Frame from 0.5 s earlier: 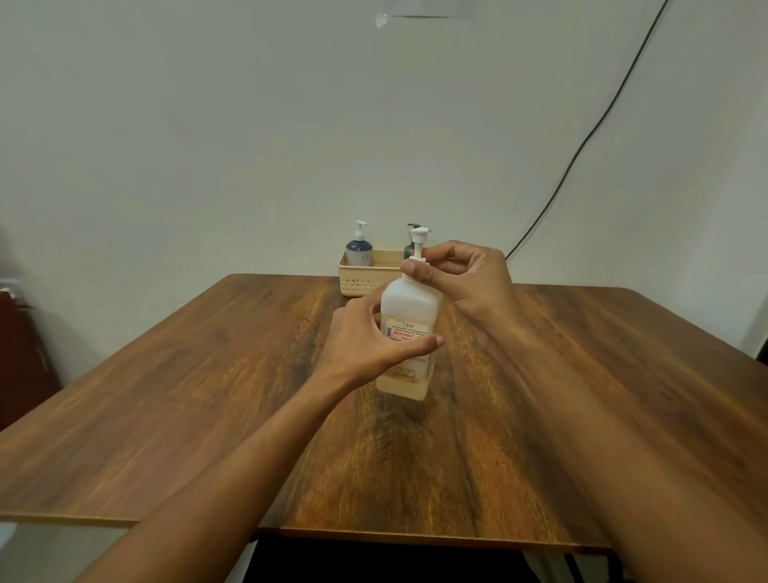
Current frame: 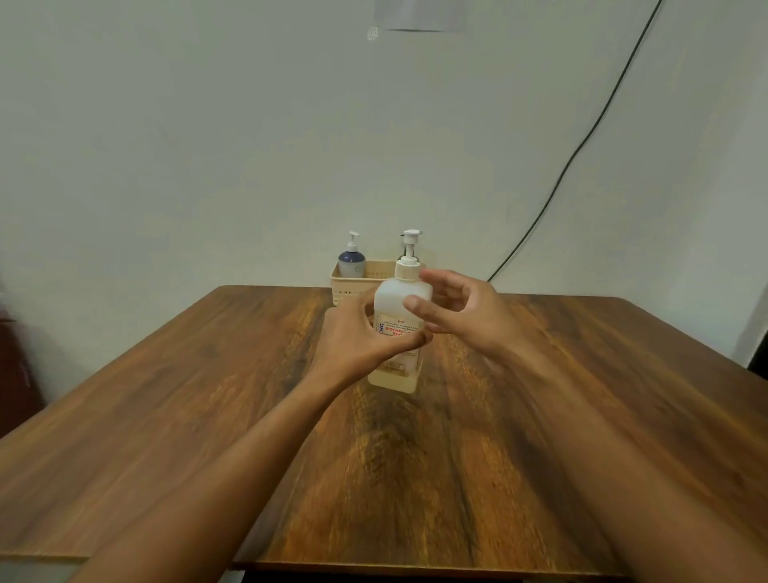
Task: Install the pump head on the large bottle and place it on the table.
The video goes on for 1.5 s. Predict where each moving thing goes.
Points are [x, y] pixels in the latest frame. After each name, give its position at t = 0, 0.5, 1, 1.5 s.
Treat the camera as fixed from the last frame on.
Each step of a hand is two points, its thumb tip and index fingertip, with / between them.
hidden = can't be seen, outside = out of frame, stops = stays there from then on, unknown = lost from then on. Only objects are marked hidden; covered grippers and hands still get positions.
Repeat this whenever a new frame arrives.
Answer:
large white pump bottle: [401, 325] [433, 290] [490, 271] [500, 272]
left hand: [430, 328]/[409, 296] [459, 292]/[435, 265] [482, 267]/[480, 253] [501, 280]/[498, 268]
right hand: [409, 298]/[419, 268] [437, 276]/[444, 247] [493, 263]/[494, 242] [504, 266]/[504, 248]

